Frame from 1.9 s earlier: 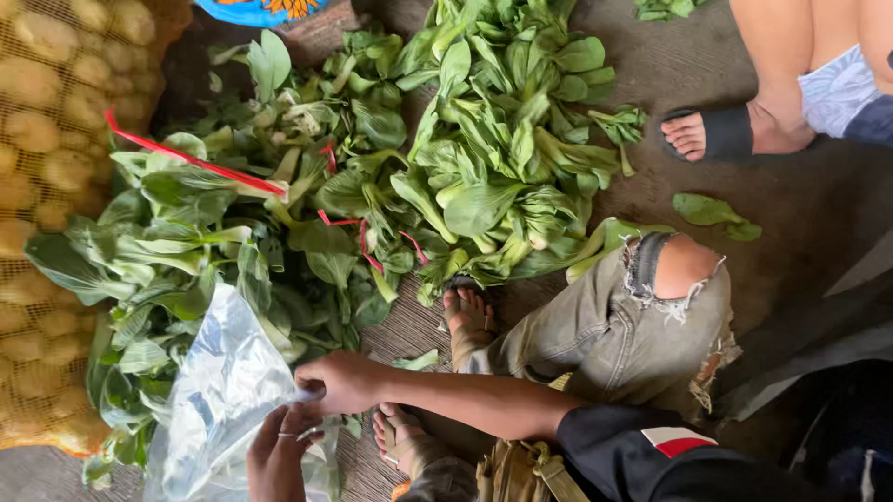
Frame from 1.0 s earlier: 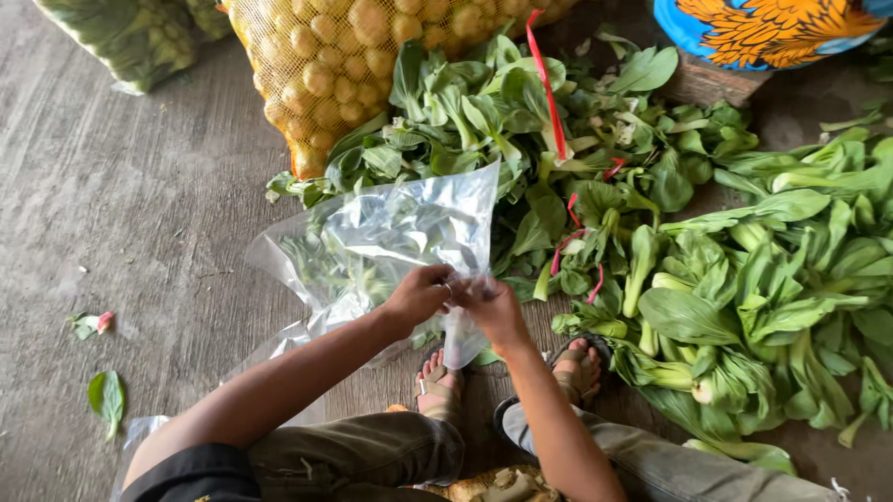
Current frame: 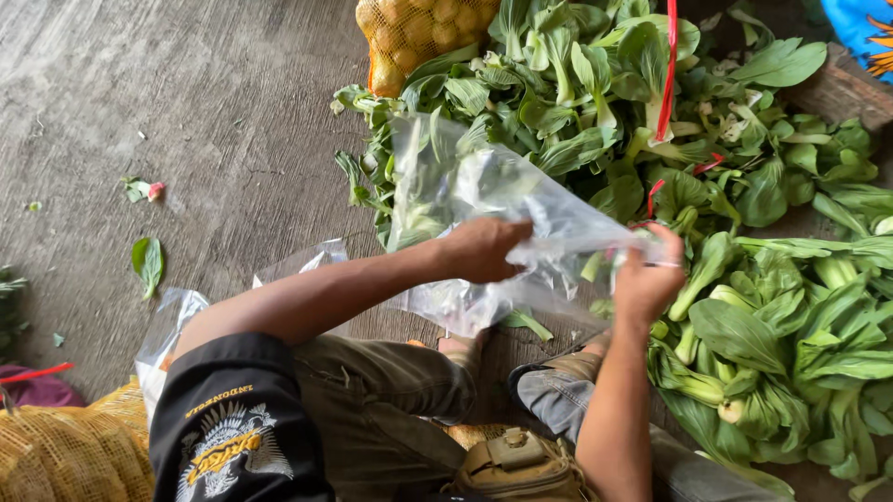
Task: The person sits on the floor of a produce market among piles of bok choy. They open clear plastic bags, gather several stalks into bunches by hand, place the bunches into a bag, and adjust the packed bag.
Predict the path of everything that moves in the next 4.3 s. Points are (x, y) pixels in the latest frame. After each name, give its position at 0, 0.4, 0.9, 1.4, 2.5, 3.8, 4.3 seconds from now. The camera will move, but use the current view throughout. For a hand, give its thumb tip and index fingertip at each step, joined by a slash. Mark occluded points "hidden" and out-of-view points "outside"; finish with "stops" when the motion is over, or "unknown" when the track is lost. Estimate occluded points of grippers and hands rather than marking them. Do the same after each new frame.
clear plastic bag: (495, 223) (538, 167) (513, 134) (523, 156) (549, 220) (516, 267) (494, 277)
left hand: (523, 260)/(527, 232) (441, 48)/(400, 39) (405, 158)/(400, 147) (447, 238)/(461, 238) (429, 252)/(439, 230) (399, 206)/(410, 209) (419, 296)/(410, 245)
right hand: (632, 238)/(650, 223) (715, 253)/(728, 250) (586, 246)/(626, 224) (611, 243)/(614, 243) (670, 281)/(674, 280) (620, 304)/(625, 276) (579, 293)/(584, 283)

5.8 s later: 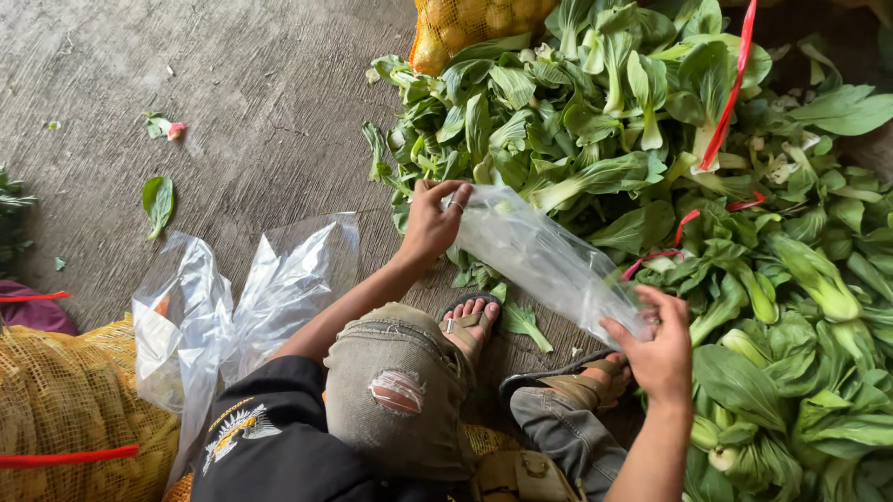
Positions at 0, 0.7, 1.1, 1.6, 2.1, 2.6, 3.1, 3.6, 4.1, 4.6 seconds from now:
clear plastic bag: (541, 258) (566, 272) (577, 282) (569, 269) (551, 282) (576, 274) (544, 293) (544, 259) (638, 202) (712, 266)
left hand: (469, 191)/(466, 185) (492, 211)/(499, 209) (497, 287)/(499, 243) (487, 246)/(490, 237) (457, 216)/(459, 200) (464, 251)/(465, 235) (459, 235)/(463, 230) (466, 224)/(458, 181) (616, 275)/(623, 244) (576, 288)/(609, 269)
right hand: (604, 324)/(639, 291) (676, 309)/(678, 305) (692, 317)/(693, 316) (658, 309)/(665, 306) (662, 317)/(653, 302) (659, 304)/(668, 286) (648, 318)/(651, 295) (684, 316)/(666, 305) (562, 282)/(559, 260) (802, 308)/(797, 290)

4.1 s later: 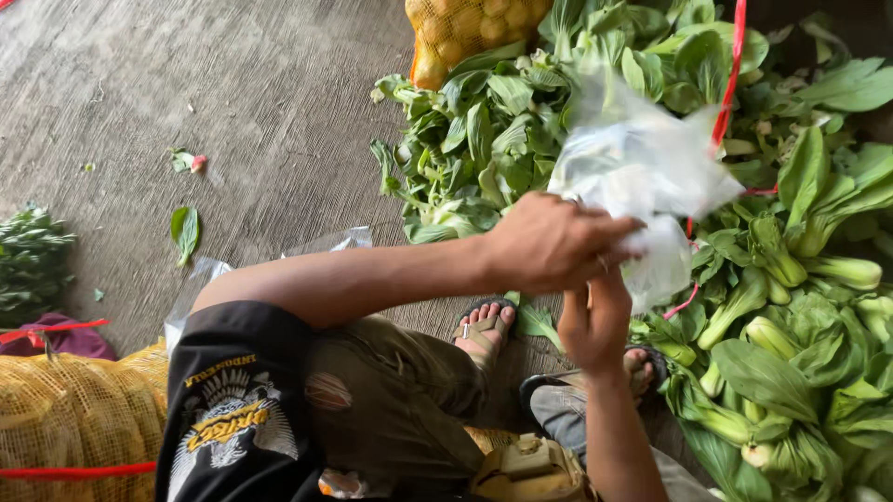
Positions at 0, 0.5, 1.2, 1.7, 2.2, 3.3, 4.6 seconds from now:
clear plastic bag: (642, 188) (726, 249) (698, 292) (706, 278) (605, 263) (516, 301) (573, 193)
left hand: (625, 261)/(630, 231) (584, 277)/(617, 256) (548, 308)/(576, 263) (623, 364)/(646, 350) (533, 171)/(530, 160) (437, 385)/(456, 362) (410, 143)/(420, 116)
right hand: (571, 273)/(567, 251) (826, 285)/(820, 268) (871, 342)/outside (879, 336)/outside (692, 299)/(766, 298) (548, 424)/(562, 401) (809, 247)/(807, 212)

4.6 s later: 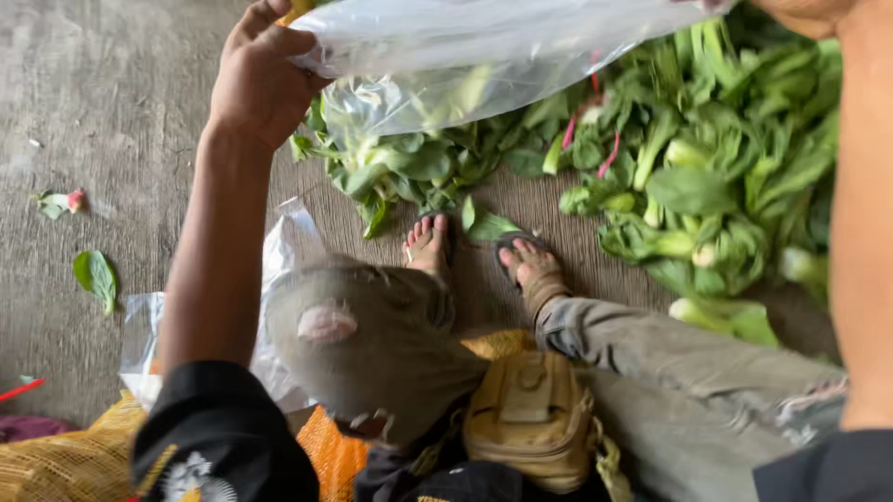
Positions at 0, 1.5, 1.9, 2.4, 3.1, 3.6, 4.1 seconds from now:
clear plastic bag: (481, 49) (510, 176) (503, 195) (499, 204) (512, 207) (525, 194) (536, 167)
left hand: (299, 44)/(297, 9) (354, 125)/(376, 126) (404, 222)/(390, 187) (419, 215)/(401, 203) (378, 183)/(395, 185) (472, 212)/(486, 181) (438, 186)/(424, 153)
right hand: (700, 13)/outside (663, 126)/(631, 135) (603, 198)/(606, 163) (598, 199)/(590, 175) (648, 136)/(611, 152) (510, 231)/(494, 222) (630, 102)/(645, 92)

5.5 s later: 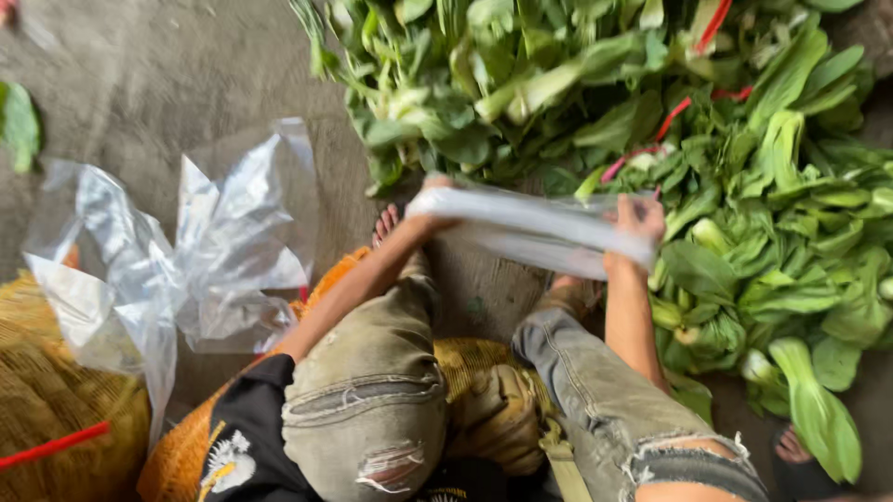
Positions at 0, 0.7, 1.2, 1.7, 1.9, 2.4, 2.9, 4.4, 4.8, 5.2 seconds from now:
clear plastic bag: (533, 230) (500, 247) (493, 238) (493, 234) (477, 267) (488, 243) (485, 246) (501, 236) (483, 242) (473, 239)
left hand: (471, 202)/(466, 192) (429, 248)/(465, 228) (443, 237)/(479, 214) (433, 241)/(457, 205) (424, 268)/(452, 226) (447, 237)/(461, 215) (432, 242)/(430, 227) (443, 233)/(458, 207) (420, 244)/(426, 223) (419, 229)/(433, 220)
right hand: (620, 191)/(631, 191) (532, 274)/(532, 262) (554, 285)/(528, 214) (547, 289)/(549, 214) (544, 316)/(532, 238) (530, 279)/(536, 217) (532, 296)/(541, 226) (565, 282)/(557, 252) (555, 284)/(556, 273) (511, 274)/(518, 231)

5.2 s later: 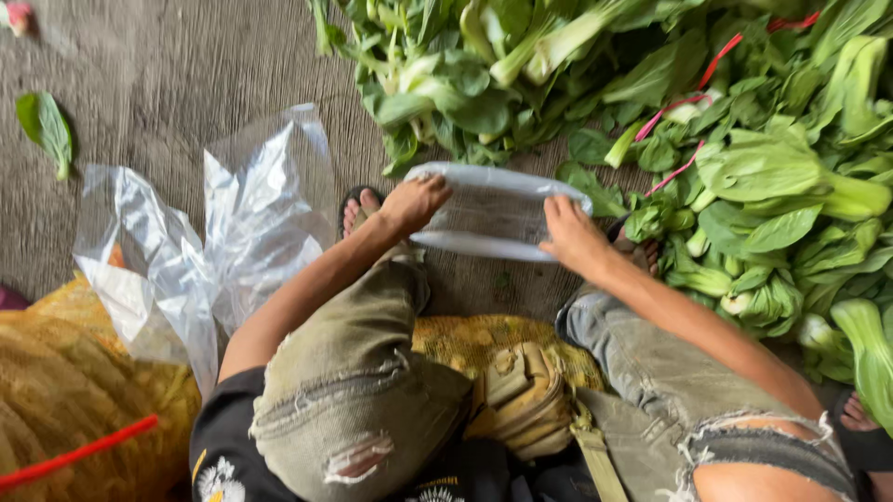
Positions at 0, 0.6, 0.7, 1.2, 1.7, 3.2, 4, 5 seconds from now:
bok choy stalk: hidden hidden hidden hidden hidden (719, 394) (711, 381) (709, 283)
left hand: (440, 205)/(454, 194) (446, 235)/(467, 197) (452, 234)/(469, 195) (442, 250)/(472, 192) (453, 229)/(469, 191) (427, 455)/(473, 443) (541, 341)/(558, 337) (603, 258)/(612, 257)
right hand: (539, 245)/(544, 199) (551, 267)/(550, 185) (550, 269)/(550, 186) (540, 268)/(549, 184) (541, 270)/(544, 188) (665, 404)/(694, 377) (697, 390)/(712, 385) (717, 321)/(708, 286)

